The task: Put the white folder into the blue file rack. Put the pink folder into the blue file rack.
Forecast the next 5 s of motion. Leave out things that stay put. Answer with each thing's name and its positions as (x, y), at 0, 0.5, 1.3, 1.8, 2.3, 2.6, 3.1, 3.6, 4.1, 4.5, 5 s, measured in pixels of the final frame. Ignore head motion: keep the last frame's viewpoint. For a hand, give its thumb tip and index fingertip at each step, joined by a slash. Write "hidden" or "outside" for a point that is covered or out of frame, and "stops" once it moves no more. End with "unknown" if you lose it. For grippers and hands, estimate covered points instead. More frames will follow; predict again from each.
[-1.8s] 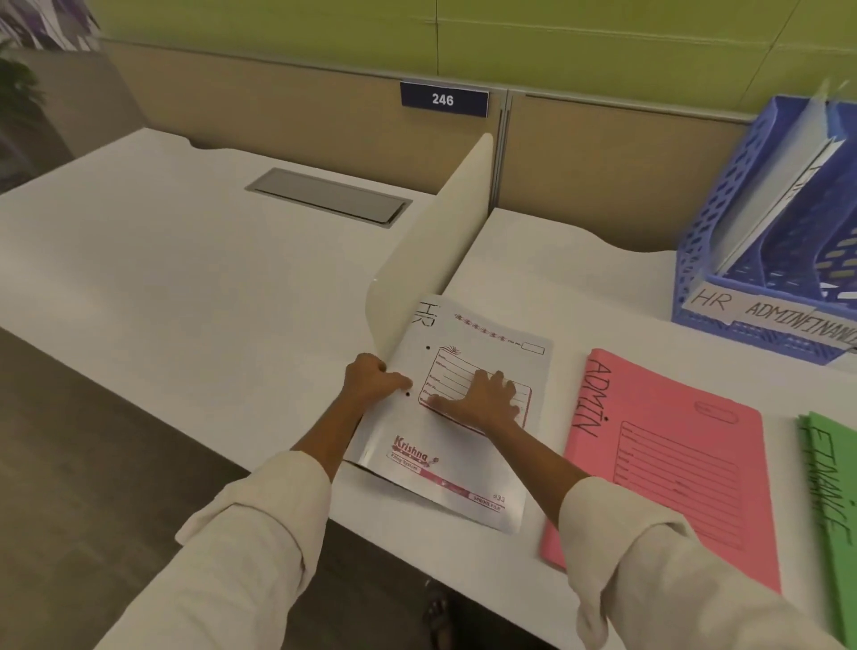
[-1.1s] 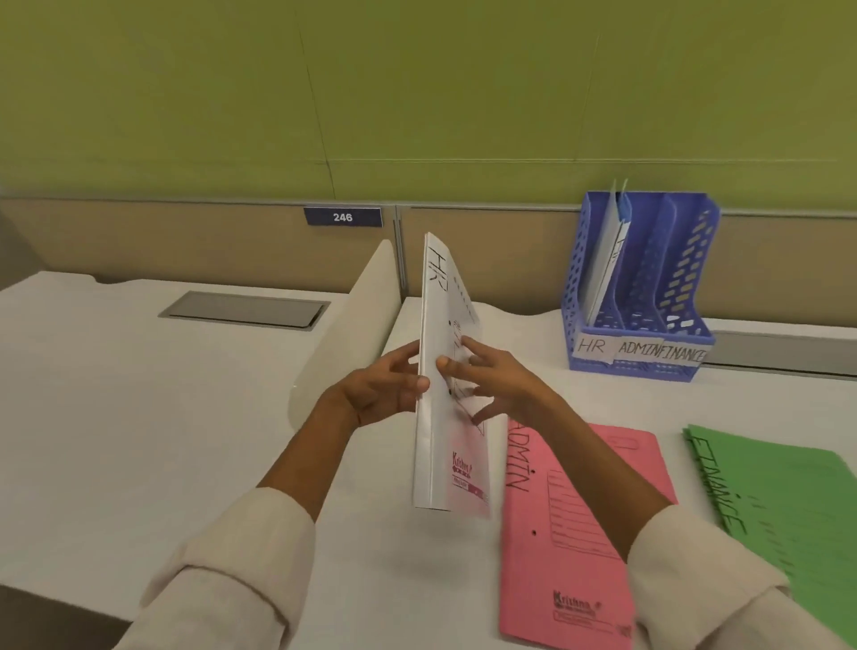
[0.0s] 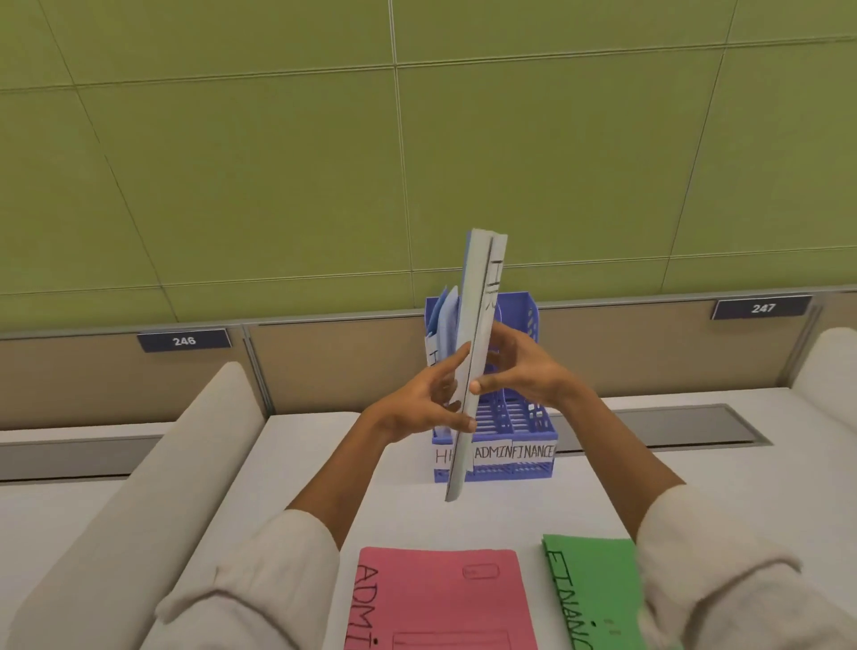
white HR folder: (475, 359) (462, 338) (459, 339) (457, 343) (452, 360) stops
pink ADMIN folder: (439, 610) (439, 610) (439, 610) (439, 610) (439, 610) (439, 610) outside outside (457, 571) (473, 411) (489, 339)
left hand: (478, 425)/(478, 352) (465, 397)/(466, 355) (461, 384)/(462, 364) (460, 394)/(457, 375) (459, 421)/(449, 403) (458, 440)/(436, 419) (376, 611)/(352, 595) outside/(373, 646) (427, 640)/(448, 557) (484, 450)/(503, 383) (499, 361)/(517, 310)
right hand: (469, 392)/(461, 335) (455, 374)/(465, 306) (447, 371)/(463, 317) (449, 381)/(468, 328) (440, 411)/(466, 366) (446, 429)/(471, 383) (451, 599)/(467, 564) outside/(429, 642) (413, 596)/(434, 515) (471, 426)/(486, 332) (499, 344)/(507, 275)

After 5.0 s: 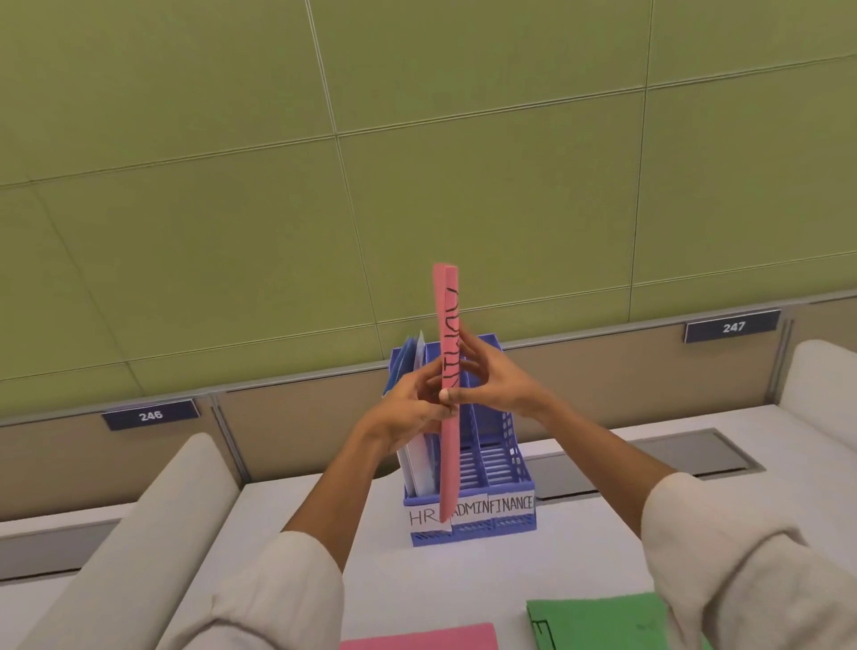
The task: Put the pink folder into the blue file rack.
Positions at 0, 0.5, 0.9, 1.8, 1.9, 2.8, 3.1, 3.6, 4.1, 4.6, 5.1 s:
pink ADMIN folder: (449, 391) (449, 385) (450, 385) (451, 396) (451, 398) (435, 405) stops
pink ADMIN folder: (422, 639) (422, 639) (422, 639) (422, 639) (422, 639) outside outside outside (449, 509) (451, 390) (453, 382)
left hand: (450, 419)/(464, 365) (449, 415)/(456, 376) (451, 416)/(456, 378) (448, 453)/(447, 413) (449, 456)/(445, 418) outside outside outside (434, 589)/(440, 515) (463, 434)/(459, 377) (459, 424)/(459, 374)
right hand: (448, 402)/(452, 328) (444, 406)/(450, 338) (447, 407)/(450, 343) (437, 441)/(450, 380) (436, 444)/(453, 384) outside outside outside (427, 616)/(443, 512) (454, 454)/(453, 367) (456, 435)/(459, 361)

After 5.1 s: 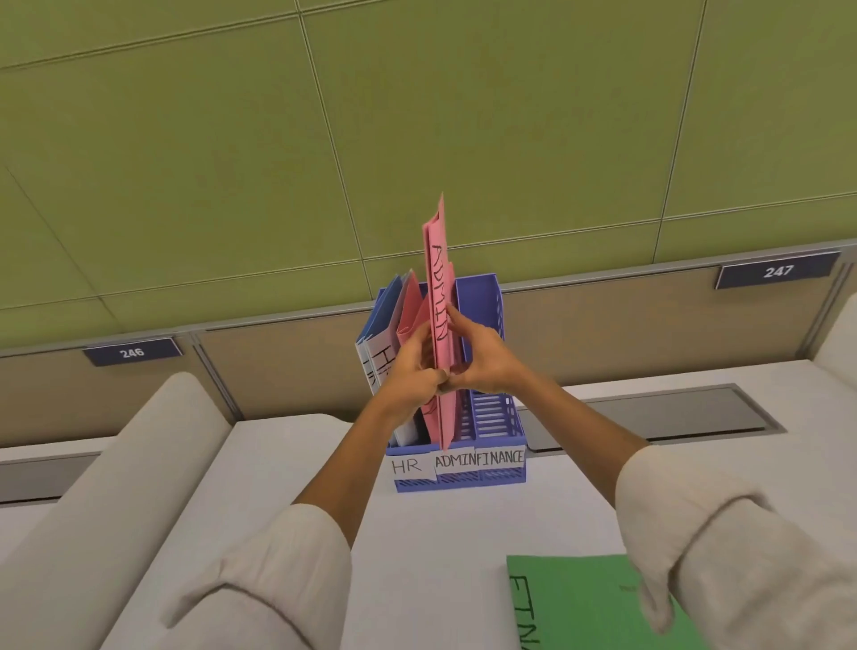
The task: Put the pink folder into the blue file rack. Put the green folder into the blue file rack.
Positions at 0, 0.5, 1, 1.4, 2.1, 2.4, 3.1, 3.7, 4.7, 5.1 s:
pink ADMIN folder: (439, 328) (441, 328) (448, 351) (449, 359) stops
green FINANCE folder: (583, 606) (583, 606) (583, 606) (583, 606) outside outside (526, 469) (485, 297) (476, 347) (473, 359)
left hand: (440, 377)/(443, 321) (446, 372)/(442, 333) (454, 400)/(449, 380) (473, 501)/(456, 499) (546, 640)/outside outside/(594, 642) (486, 444)/(506, 419) (500, 326)/(497, 283) (498, 345)/(483, 332) (522, 451)/(494, 440)
right hand: (436, 390)/(445, 306) (437, 388)/(440, 330) (452, 413)/(456, 357) (470, 499)/(491, 429) outside/(588, 635) outside/(603, 614) (483, 478)/(494, 361) (474, 345)/(484, 241) (470, 402)/(476, 330) (492, 495)/(506, 423)

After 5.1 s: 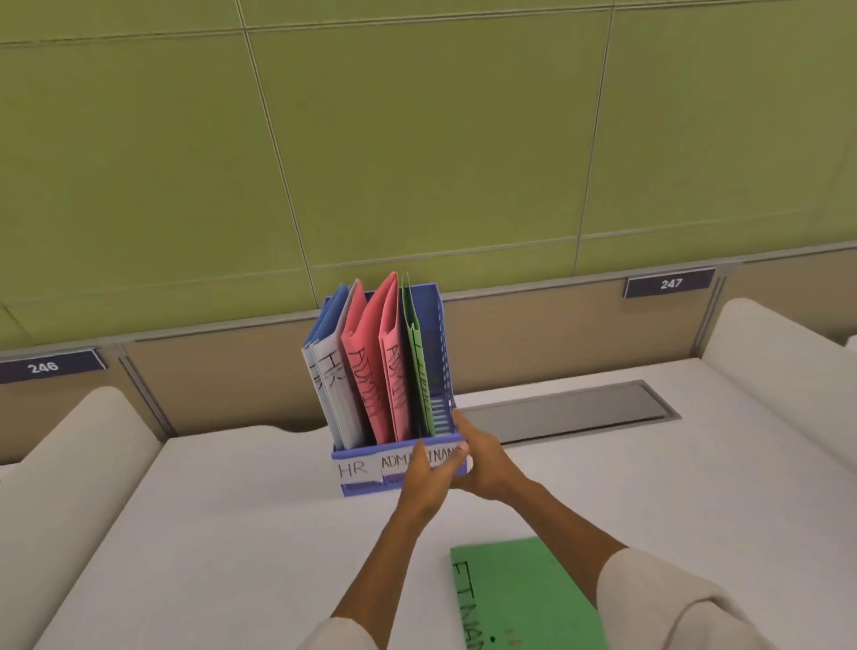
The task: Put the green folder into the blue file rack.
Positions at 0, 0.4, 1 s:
green FINANCE folder: (522, 599) outside outside
left hand: (461, 444)/(436, 437) (476, 571)/(466, 608) (474, 608)/(506, 607)
right hand: (434, 488)/(446, 421) outside/(525, 593) outside/(547, 596)

